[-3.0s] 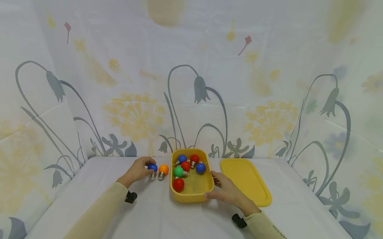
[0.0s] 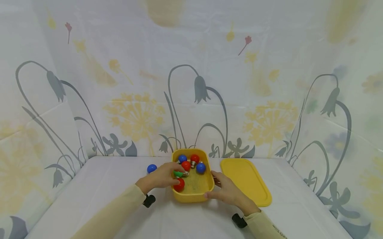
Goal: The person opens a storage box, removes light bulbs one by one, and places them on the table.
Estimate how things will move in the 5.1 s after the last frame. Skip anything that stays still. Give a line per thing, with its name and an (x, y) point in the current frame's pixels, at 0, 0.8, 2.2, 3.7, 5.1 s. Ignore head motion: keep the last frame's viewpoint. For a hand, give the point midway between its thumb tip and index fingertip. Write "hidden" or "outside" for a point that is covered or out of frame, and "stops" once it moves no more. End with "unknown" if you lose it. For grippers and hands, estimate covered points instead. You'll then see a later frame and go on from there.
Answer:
red light bulb: (179, 185) (179, 185) (183, 182) (187, 181) (164, 166)
left hand: (184, 177) (186, 180) (188, 180) (193, 181) (168, 165)

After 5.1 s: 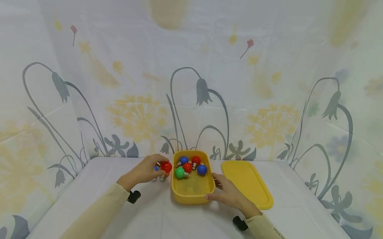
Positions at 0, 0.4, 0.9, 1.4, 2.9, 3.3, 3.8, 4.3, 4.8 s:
red light bulb: (165, 167) (151, 169) (145, 173) stops
left hand: (169, 167) (156, 169) (149, 173) (149, 176) (156, 172) (175, 169) (186, 170) (189, 172) (187, 175)

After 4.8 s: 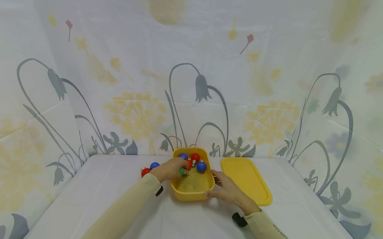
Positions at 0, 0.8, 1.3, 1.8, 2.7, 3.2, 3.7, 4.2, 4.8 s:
green light bulb: (183, 171) (186, 173) (189, 175) (189, 173) (164, 169) (146, 170) (135, 171) stops
left hand: (186, 173) (191, 176) (194, 178) (195, 175) (171, 169) (154, 170) (142, 171) (141, 173) (141, 174)

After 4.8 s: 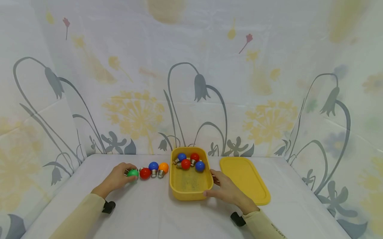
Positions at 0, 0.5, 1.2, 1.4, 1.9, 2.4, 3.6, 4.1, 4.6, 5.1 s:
left hand: (140, 174) (139, 172) (155, 169) (163, 168) (181, 164) (189, 164) (193, 170) (194, 171) (194, 172) (195, 168)

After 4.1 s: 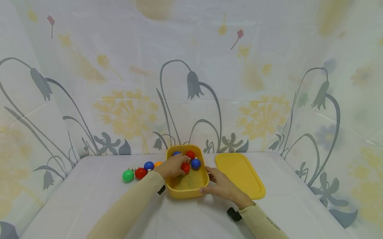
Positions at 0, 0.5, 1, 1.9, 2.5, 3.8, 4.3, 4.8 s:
red light bulb: (185, 168) (185, 168) (185, 165) (159, 164) (152, 175) (153, 181) stops
left hand: (189, 169) (190, 170) (191, 166) (165, 164) (158, 174) (157, 177) (154, 174) (162, 168)

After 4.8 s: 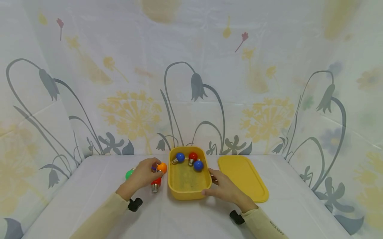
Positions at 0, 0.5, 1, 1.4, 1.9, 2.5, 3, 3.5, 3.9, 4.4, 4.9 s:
blue light bulb: (198, 165) (198, 165) (198, 165) (198, 165) (199, 165) (199, 165) (199, 167) (199, 168) (199, 164) (197, 161) (188, 163)
left hand: (165, 168) (181, 162) (195, 157) (202, 157) (204, 162) (204, 166) (204, 168) (204, 169) (204, 165) (202, 161) (193, 165)

